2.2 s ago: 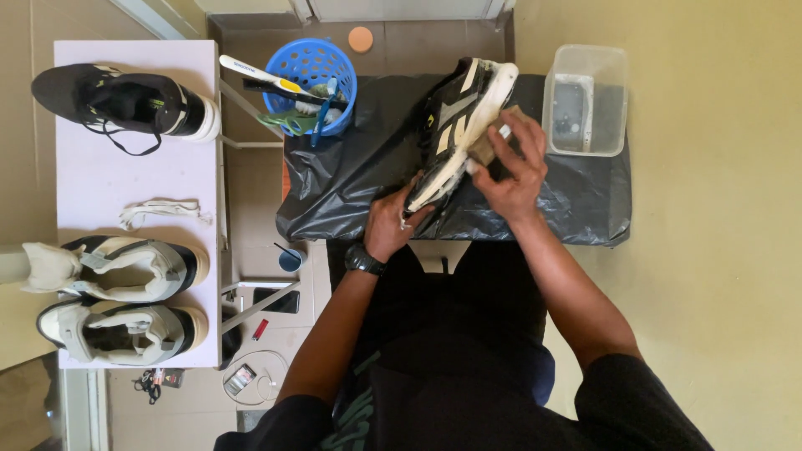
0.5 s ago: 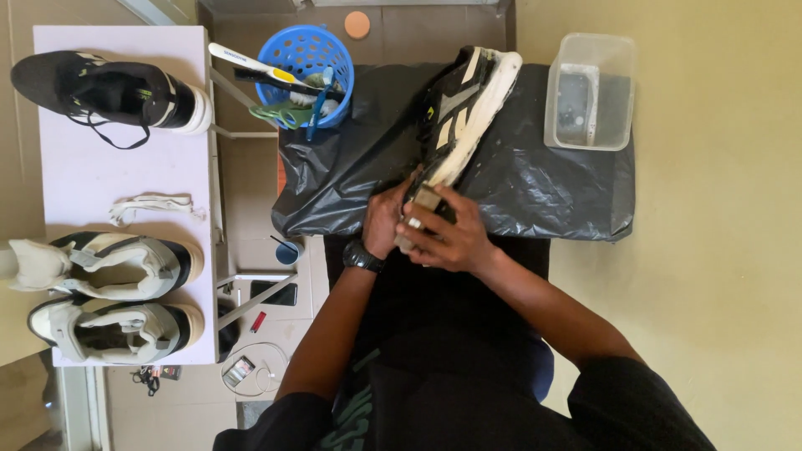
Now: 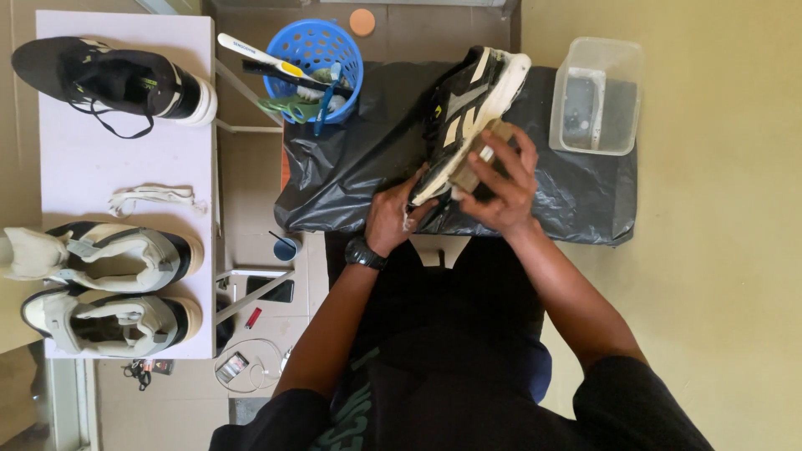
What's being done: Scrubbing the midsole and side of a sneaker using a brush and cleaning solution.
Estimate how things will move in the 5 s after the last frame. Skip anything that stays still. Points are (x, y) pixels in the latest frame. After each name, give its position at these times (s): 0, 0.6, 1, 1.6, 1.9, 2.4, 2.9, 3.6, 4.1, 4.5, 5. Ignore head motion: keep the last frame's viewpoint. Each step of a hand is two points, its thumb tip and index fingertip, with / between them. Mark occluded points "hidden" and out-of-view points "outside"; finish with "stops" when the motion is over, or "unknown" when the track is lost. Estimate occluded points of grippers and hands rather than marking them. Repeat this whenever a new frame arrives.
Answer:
wooden scrub brush: (481, 157) (481, 160) (418, 213) (509, 124) (448, 175) (443, 189) (512, 113) (448, 194) (505, 109) (518, 62) (517, 70)
right hand: (458, 192)/(468, 159) (450, 193)/(465, 159) (404, 241)/(398, 226) (484, 143)/(502, 112) (419, 203)/(428, 175) (426, 219)/(423, 194) (489, 135)/(504, 108) (429, 235)/(430, 203) (487, 141)/(496, 103) (511, 86)/(504, 52) (507, 104)/(501, 67)

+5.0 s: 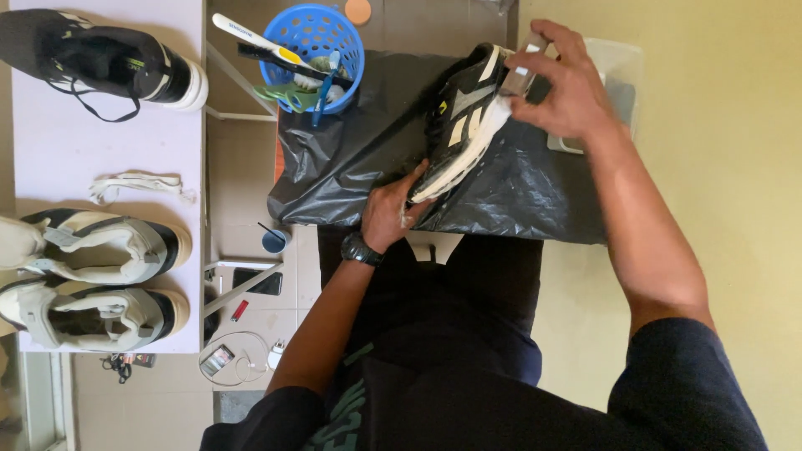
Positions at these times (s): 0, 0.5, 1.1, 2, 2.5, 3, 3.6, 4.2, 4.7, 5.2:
wooden scrub brush: (523, 66) (432, 165) (522, 67) (458, 162) (492, 117) (533, 51) (480, 131) (507, 43) (448, 121) (450, 122)
left hand: (433, 197)/(424, 162) (428, 198)/(421, 173) (434, 197)/(423, 161) (429, 204)/(410, 174) (430, 202)/(409, 186) (430, 194)/(423, 158) (435, 194)/(424, 157) (434, 195)/(421, 163) stops
right hand: (511, 101)/(506, 63) (412, 198)/(410, 163) (498, 87)/(509, 53) (457, 183)/(452, 151) (493, 133)/(494, 98) (535, 62)/(536, 34) (484, 148)/(479, 121) (512, 53)/(502, 29) (455, 124)/(437, 115) (452, 129)/(446, 122)

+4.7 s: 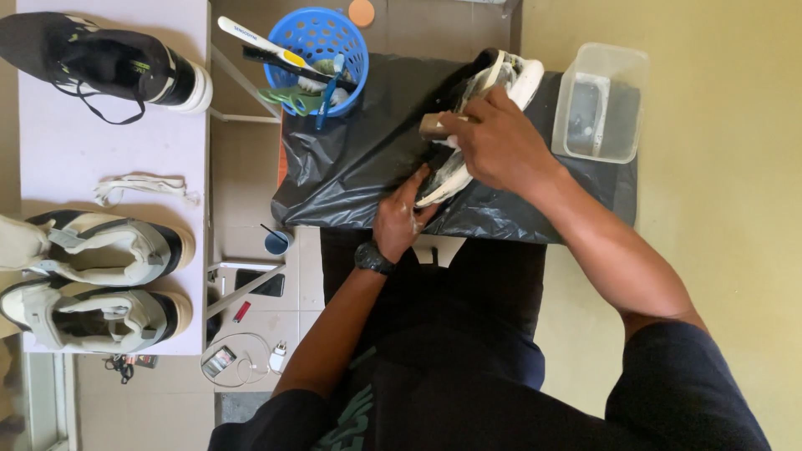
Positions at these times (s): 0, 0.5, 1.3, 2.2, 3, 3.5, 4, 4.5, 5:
wooden scrub brush: (454, 127) (455, 127) (468, 101) (459, 137) (462, 108) (466, 98) (470, 64) (462, 105) (477, 61)
right hand: (461, 129)/(442, 120) (457, 134)/(451, 127) (491, 109)/(454, 94) (461, 154)/(458, 143) (480, 111)/(453, 106) (475, 94)/(457, 99) (492, 74)/(459, 61) (482, 107)/(454, 98) (488, 60)/(467, 58)

